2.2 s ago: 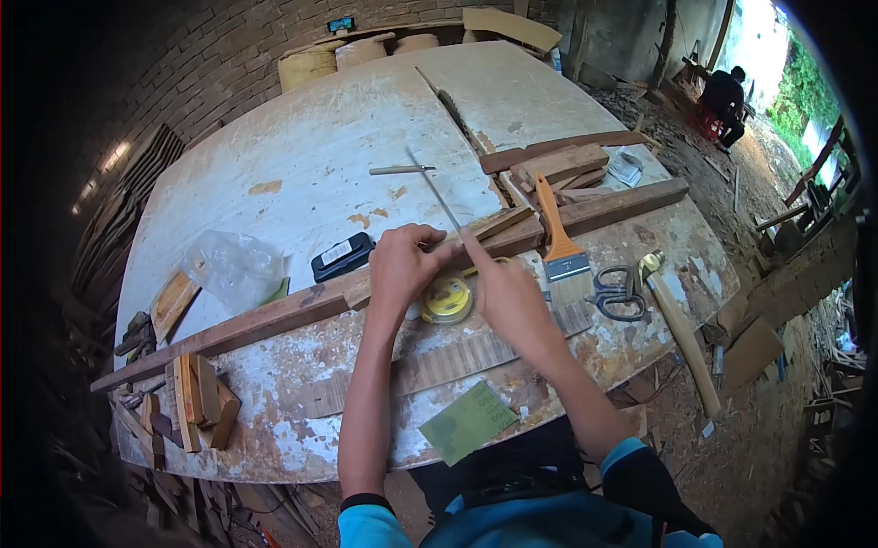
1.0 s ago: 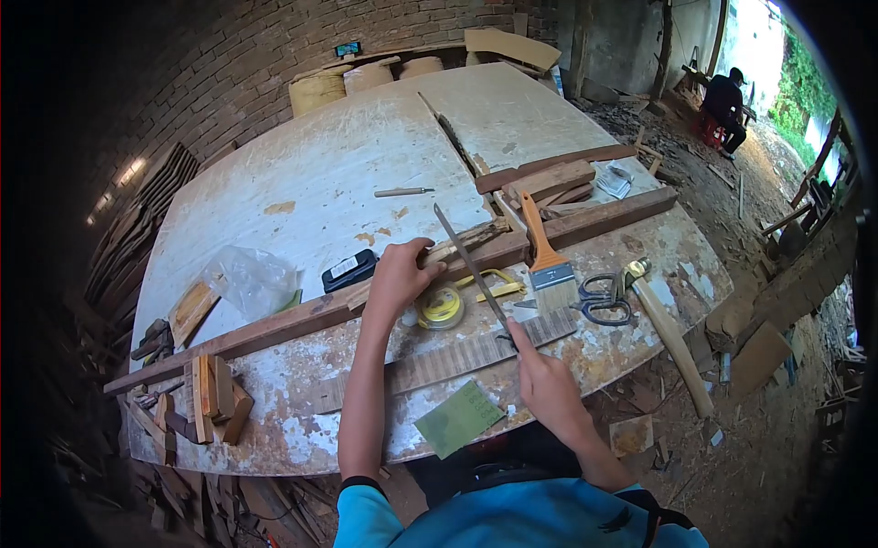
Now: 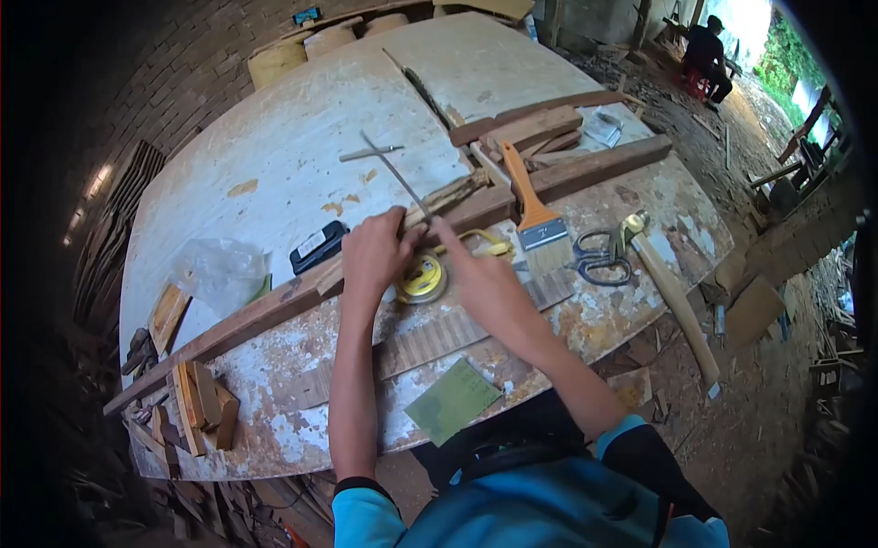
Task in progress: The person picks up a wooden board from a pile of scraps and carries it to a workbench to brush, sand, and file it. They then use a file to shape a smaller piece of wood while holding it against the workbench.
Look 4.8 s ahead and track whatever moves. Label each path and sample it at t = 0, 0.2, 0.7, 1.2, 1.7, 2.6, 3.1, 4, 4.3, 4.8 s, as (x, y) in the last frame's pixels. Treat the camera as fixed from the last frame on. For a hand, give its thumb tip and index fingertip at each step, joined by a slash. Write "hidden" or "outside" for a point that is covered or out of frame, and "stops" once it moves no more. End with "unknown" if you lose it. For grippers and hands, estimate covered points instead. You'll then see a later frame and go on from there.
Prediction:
long metal file: (406, 186) (505, 288) (471, 246) (444, 234) (419, 206) (423, 208) (399, 172) (410, 169) (402, 173) (410, 188)
right hand: (470, 274)/(449, 223) (568, 382)/(554, 332) (531, 350)/(522, 300) (503, 327)/(489, 277) (482, 303)/(465, 249) (472, 301)/(454, 241) (453, 269)/(437, 214) (453, 268)/(445, 209) (451, 271)/(440, 215) (462, 285)/(442, 227)

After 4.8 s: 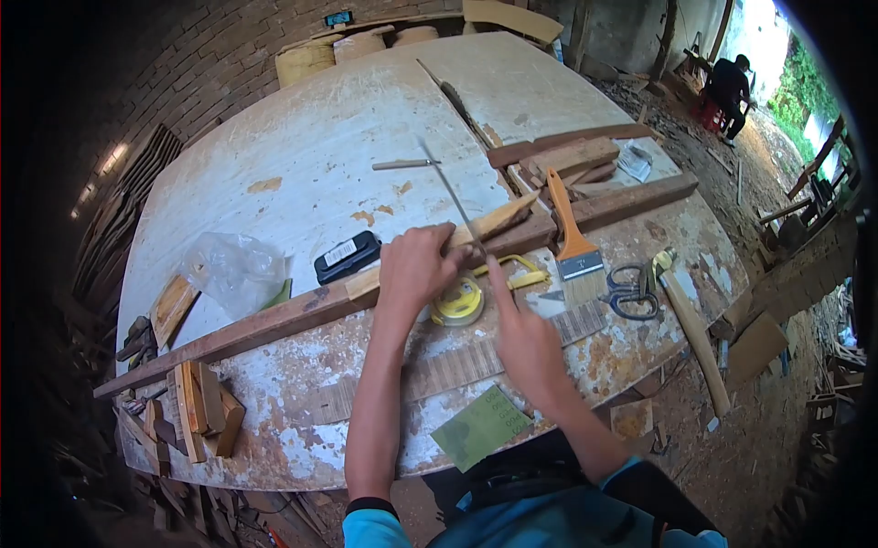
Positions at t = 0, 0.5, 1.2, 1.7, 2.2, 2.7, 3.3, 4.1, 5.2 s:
long metal file: (460, 207) (452, 190) (458, 197) (458, 190) (467, 211) (463, 197) (458, 198) (512, 291) (462, 213)
left hand: (466, 252)/(447, 236) (464, 253)/(449, 235) (466, 253)/(450, 237) (469, 251)/(451, 236) (471, 251)/(453, 234) (472, 252)/(452, 233) (471, 250)/(451, 238) (470, 250)/(450, 240) (474, 268)/(431, 253)
right hand: (503, 312)/(490, 250) (500, 302)/(488, 242) (503, 306)/(494, 245) (497, 301)/(491, 238) (520, 331)/(510, 268) (509, 314)/(501, 252) (510, 307)/(495, 244) (567, 406)/(556, 352) (511, 334)/(503, 273)

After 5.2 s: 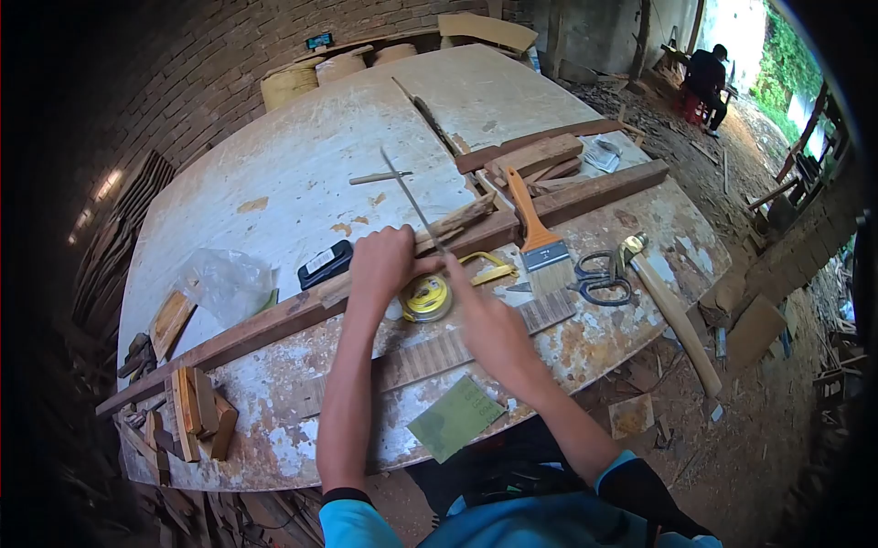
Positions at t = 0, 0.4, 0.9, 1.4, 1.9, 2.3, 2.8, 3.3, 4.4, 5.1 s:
long metal file: (420, 212) (422, 220) (425, 226) (421, 221) (425, 228) (424, 225) (418, 214) (476, 309) (479, 254) (436, 224)
left hand: (440, 265)/(399, 254) (439, 266)/(399, 253) (436, 262)/(397, 246) (439, 265)/(399, 251) (435, 266)/(401, 253) (434, 261)/(405, 249) (439, 263)/(405, 247) (436, 265)/(409, 251) (432, 255)/(416, 239) (433, 249)/(413, 236)
right hand: (476, 324)/(462, 265) (479, 323)/(464, 267) (483, 334)/(472, 279) (473, 321)/(459, 262) (484, 339)/(467, 276) (483, 332)/(467, 271) (479, 314)/(460, 263) (546, 422)/(530, 372) (544, 366)/(533, 318) (493, 322)/(481, 268)

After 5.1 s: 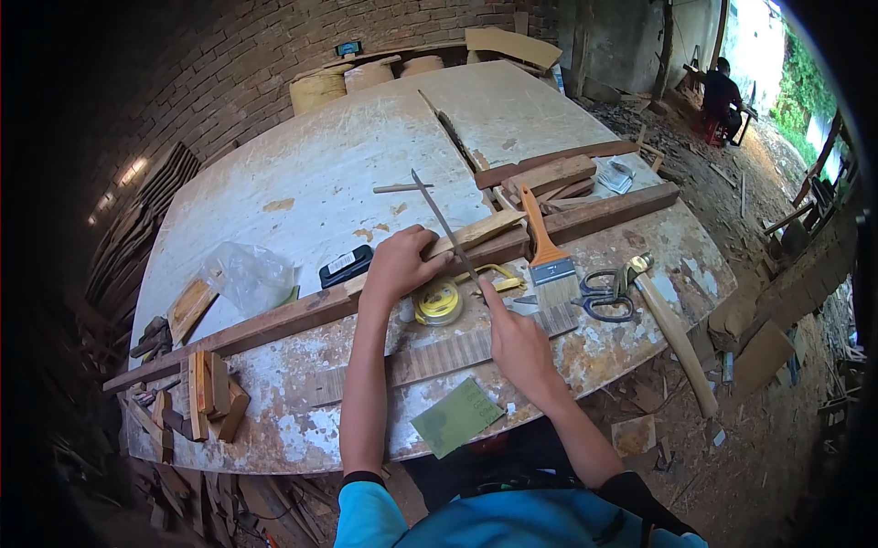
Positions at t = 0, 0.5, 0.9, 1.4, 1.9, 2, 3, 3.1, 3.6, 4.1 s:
long metal file: (451, 236) (440, 210) (433, 206) (450, 233) (446, 225) (443, 221) (436, 218) (439, 220) (435, 219) (448, 232)
left hand: (447, 259)/(430, 246) (460, 276)/(427, 253) stops
right hand: (498, 329)/(490, 279) (482, 297)/(473, 249) (483, 293)/(468, 243) (497, 315)/(485, 269) (489, 308)/(477, 264) (487, 302)/(474, 257) (493, 300)/(477, 254) (492, 302)/(476, 254) (490, 299)/(473, 252) (496, 307)/(487, 266)

